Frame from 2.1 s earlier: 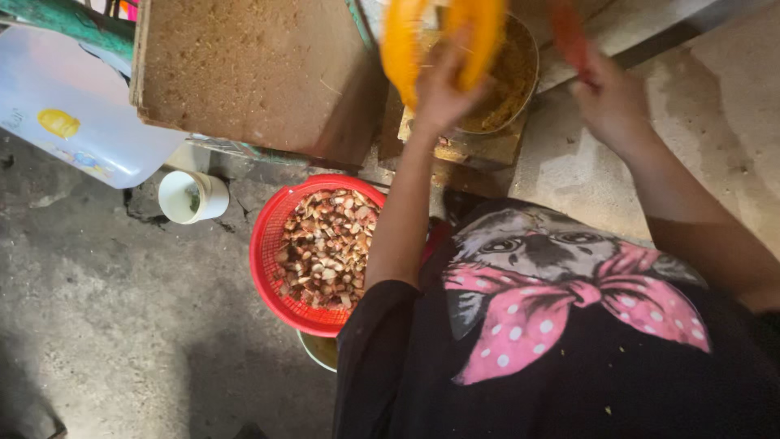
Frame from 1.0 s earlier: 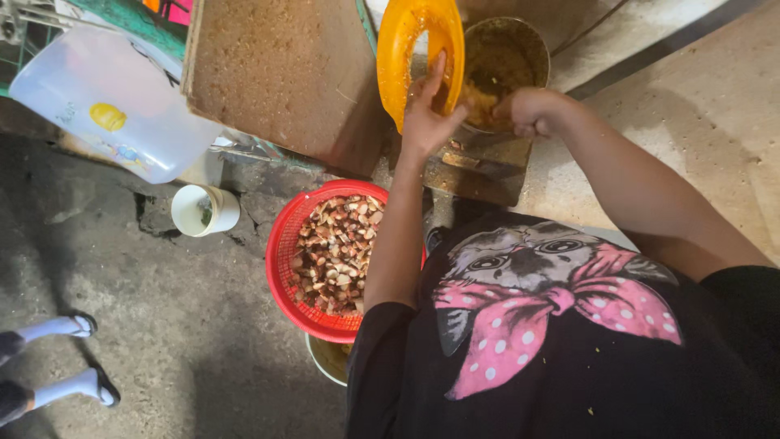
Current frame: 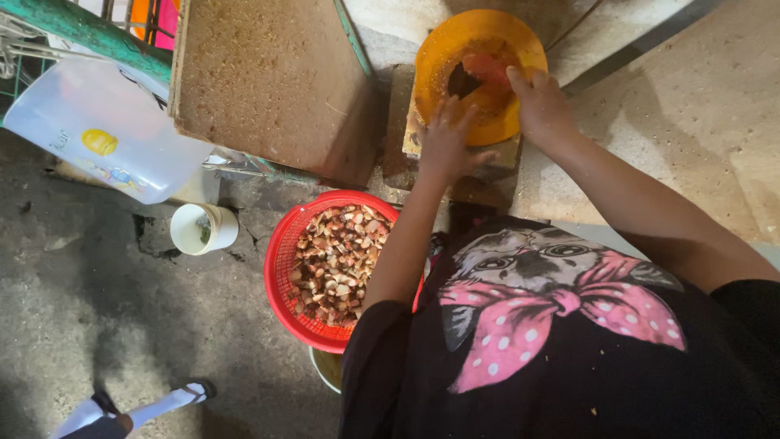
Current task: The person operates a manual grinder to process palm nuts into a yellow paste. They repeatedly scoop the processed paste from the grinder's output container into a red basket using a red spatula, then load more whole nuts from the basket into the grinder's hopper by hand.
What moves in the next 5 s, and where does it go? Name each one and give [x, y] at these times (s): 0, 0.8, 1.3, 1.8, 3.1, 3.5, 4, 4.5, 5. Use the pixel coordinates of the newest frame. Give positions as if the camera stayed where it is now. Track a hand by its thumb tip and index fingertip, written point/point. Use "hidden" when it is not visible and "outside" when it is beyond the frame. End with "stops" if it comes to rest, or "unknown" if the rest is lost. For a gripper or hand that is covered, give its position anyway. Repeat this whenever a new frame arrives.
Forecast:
orange plastic grinder lid with a hole: [480, 76] [452, 76] [452, 76] [452, 76] [364, 53] [368, 48] [401, 43] [406, 44] [393, 43]
red plastic spatula: [494, 69] [468, 75] [468, 75] [468, 75] [478, 57] [472, 62] [455, 119] [476, 92] [485, 97]
right hand: [516, 87]/[518, 69] [551, 79]/[554, 78] [545, 85]/[549, 78] [556, 77]/[560, 63] [494, 79]/[497, 76] [443, 94]/[448, 95] [443, 130]/[444, 91] [486, 98]/[476, 92] [456, 134]/[465, 134]

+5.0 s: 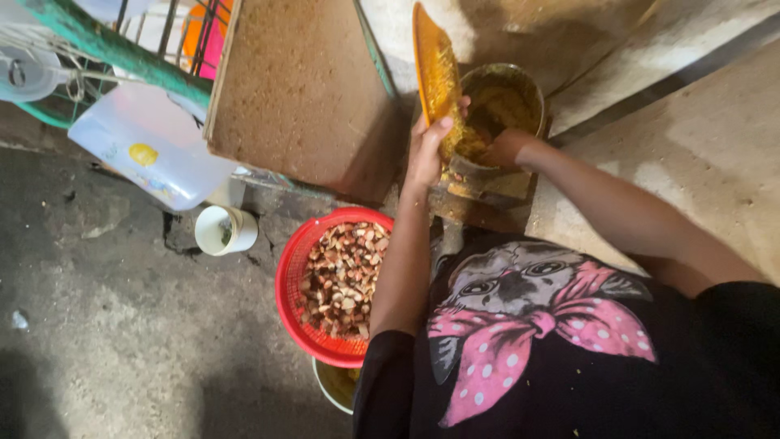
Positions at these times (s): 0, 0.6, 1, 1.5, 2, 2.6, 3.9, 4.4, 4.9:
orange plastic grinder lid with a hole: [438, 79] [442, 118] [435, 111] [449, 120] [441, 110] [445, 112] [441, 116] [437, 121] [434, 131]
red plastic spatula: [526, 129] [545, 135] [546, 119] [555, 79] [515, 106] [533, 106] [521, 132] [531, 106] [532, 91]
left hand: [448, 119]/[457, 97] [439, 149]/[453, 121] [431, 140]/[452, 117] [436, 150]/[455, 121] [425, 144]/[437, 112] [428, 143]/[449, 113] [431, 147]/[456, 121] [427, 148]/[452, 123] [421, 154]/[448, 130]
right hand: [488, 162]/[497, 161] [544, 151]/[548, 142] [554, 147]/[552, 122] [559, 112]/[561, 104] [512, 118]/[513, 115] [548, 113]/[548, 108] [529, 139]/[524, 137] [543, 112]/[555, 119] [550, 111]/[554, 111]

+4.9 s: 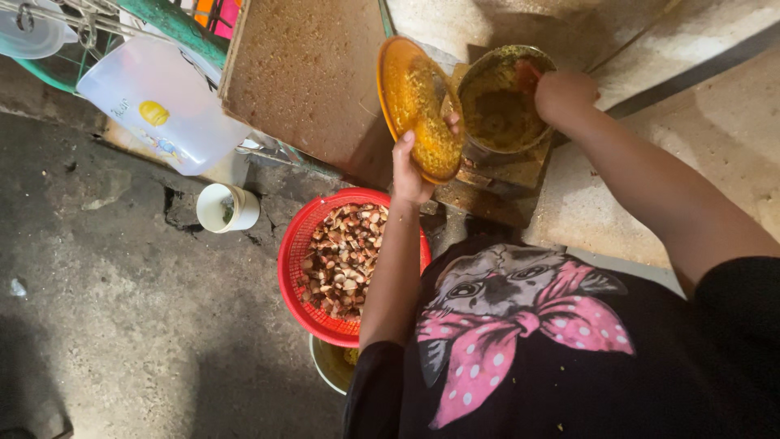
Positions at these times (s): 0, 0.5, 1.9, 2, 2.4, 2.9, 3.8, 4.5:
orange plastic grinder lid with a hole: [420, 110] [420, 128] [425, 109] [423, 106] [419, 105] [414, 100] [415, 106] [422, 102]
red plastic spatula: [529, 76] [511, 125] [513, 77] [508, 82] [507, 109] [505, 137] [514, 129] [511, 108]
left hand: [408, 133]/[438, 110] [409, 148]/[436, 129] [419, 138]/[446, 117] [417, 136]/[444, 114] [410, 133]/[443, 111] [405, 128]/[434, 101] [409, 138]/[439, 111] [416, 130]/[450, 111]
right hand: [548, 99]/[553, 99] [504, 126]/[510, 123] [538, 80]/[527, 68] [536, 84]/[526, 74] [553, 109]/[555, 104] [507, 139]/[518, 146] [508, 131]/[504, 124] [517, 120]/[516, 109]

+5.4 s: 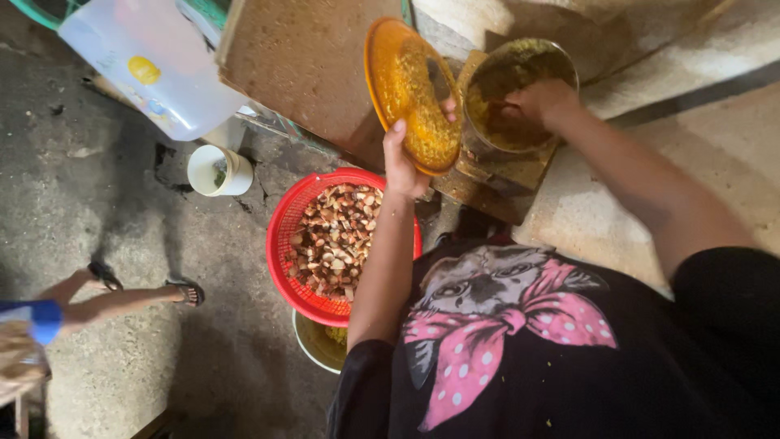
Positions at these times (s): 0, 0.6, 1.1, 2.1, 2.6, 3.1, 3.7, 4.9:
orange plastic grinder lid with a hole: [413, 95] [438, 76] [434, 73] [422, 85] [357, 214] [372, 229] stops
red plastic spatula: [503, 107] [540, 72] [510, 128] [534, 80] [568, 84] [494, 192] [498, 163] [529, 113]
left hand: [401, 123]/[433, 97] [424, 101]/[457, 77] [422, 101]/[454, 76] [408, 114]/[443, 86] [317, 245]/[328, 214] [304, 291]/[313, 283] [288, 278]/[303, 262] [540, 140]/[502, 66]
right hand: [506, 112]/[515, 110] [555, 86]/[560, 77] [516, 135]/[511, 131] [561, 108]/[557, 82] [578, 125]/[576, 113] [497, 202]/[499, 209] [514, 185]/[508, 181] [523, 95]/[522, 97]

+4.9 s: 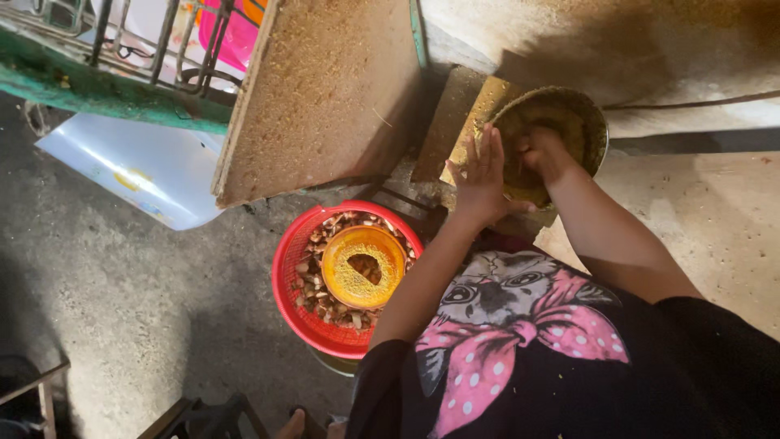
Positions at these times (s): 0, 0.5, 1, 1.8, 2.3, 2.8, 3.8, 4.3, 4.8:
red plastic spatula: [522, 146] [533, 132] [550, 195] [267, 366] [485, 253] [539, 173] [508, 183] [514, 184] [520, 184]
left hand: [532, 211]/[493, 131] [526, 216]/[486, 136] [459, 214]/[439, 189] [285, 418]/[298, 392] [288, 357]/[298, 330] [436, 255]/[430, 221] [457, 208]/[463, 185] stops
right hand: [516, 125]/[515, 128] [525, 134]/[527, 142] [533, 202]/[540, 213] [296, 368]/[268, 352] [449, 242]/[447, 240] [550, 188]/[556, 184] [507, 180]/[505, 177] [541, 195]/[540, 183] [528, 200]/[528, 193]

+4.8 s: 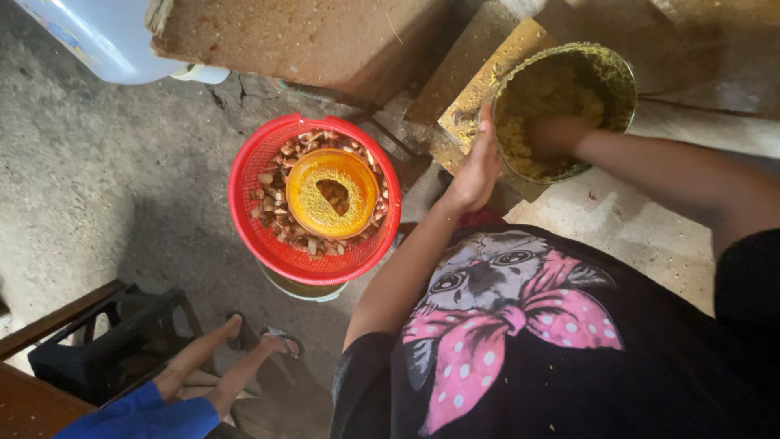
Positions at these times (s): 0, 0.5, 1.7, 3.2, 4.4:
red plastic spatula: [536, 132] [541, 134] [459, 179] [642, 80] [572, 141]
left hand: [480, 122]/[486, 103] [473, 120]/[482, 101] [356, 216]/[392, 186] [406, 211]/[375, 169] [584, 171]/[533, 71]
right hand: [537, 153]/[538, 146] [555, 157]/[568, 146] [483, 210]/[502, 184] [659, 110]/[646, 89] [580, 136]/[569, 130]

